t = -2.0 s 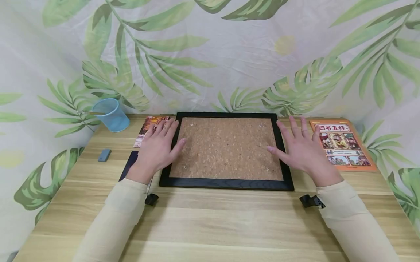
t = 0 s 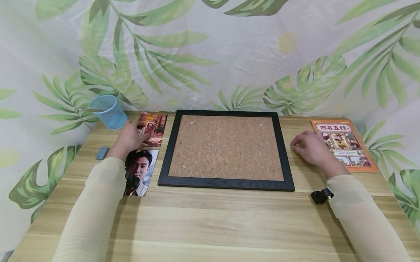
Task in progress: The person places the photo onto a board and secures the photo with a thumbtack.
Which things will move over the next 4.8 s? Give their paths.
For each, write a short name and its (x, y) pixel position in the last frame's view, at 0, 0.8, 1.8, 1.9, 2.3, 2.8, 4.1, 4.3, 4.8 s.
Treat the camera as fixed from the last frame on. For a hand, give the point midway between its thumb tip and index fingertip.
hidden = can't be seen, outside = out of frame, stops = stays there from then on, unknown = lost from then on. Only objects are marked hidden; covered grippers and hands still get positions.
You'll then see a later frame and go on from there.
dog photo: (152, 130) (145, 131) (169, 135) (172, 136) (186, 138) (199, 141) (206, 142) stops
small metal thumbtack: hidden hidden (289, 137) (288, 136) (282, 135) (271, 135) (233, 129) (227, 129) (214, 127)
left hand: (140, 128) (133, 126) (156, 134) (159, 135) (173, 137) (186, 140) (193, 142) stops
right hand: (282, 146) (283, 145) (280, 137) (279, 136) (273, 135) (263, 135) (226, 130) (219, 129) (207, 127)

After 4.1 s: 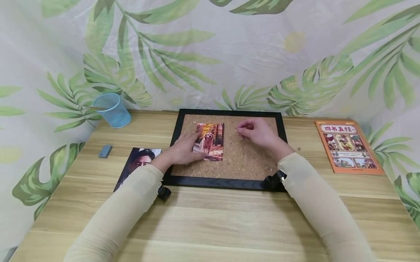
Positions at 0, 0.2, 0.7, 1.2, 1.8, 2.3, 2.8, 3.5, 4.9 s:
portrait photo of a man: (137, 165) (137, 165) (137, 165) (137, 165) (137, 165) (137, 165) (137, 165) (137, 165) (143, 172)
small metal thumbtack: (236, 129) (230, 129) (217, 127) (211, 126) (211, 126) (211, 126) (212, 126) hidden hidden
left hand: (196, 142) (197, 142) (197, 142) (197, 142) (197, 142) (197, 142) (198, 143) (195, 142) (134, 157)
right hand: (230, 130) (222, 129) (210, 126) (203, 125) (203, 124) (205, 126) (206, 126) (212, 125) (275, 133)

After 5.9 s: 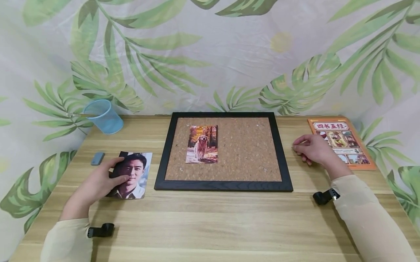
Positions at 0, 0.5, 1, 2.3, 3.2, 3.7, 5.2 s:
portrait photo of a man: (130, 175) (131, 172) (134, 168) (192, 152) (227, 144) (239, 144) (243, 145)
small metal thumbtack: hidden (292, 148) (292, 146) (288, 144) (285, 145) (283, 146) (250, 131)
left hand: (120, 166) (118, 160) (122, 156) (176, 146) (212, 137) (224, 136) (230, 140)
right hand: (283, 146) (283, 147) (283, 144) (280, 142) (277, 142) (275, 143) (242, 130)

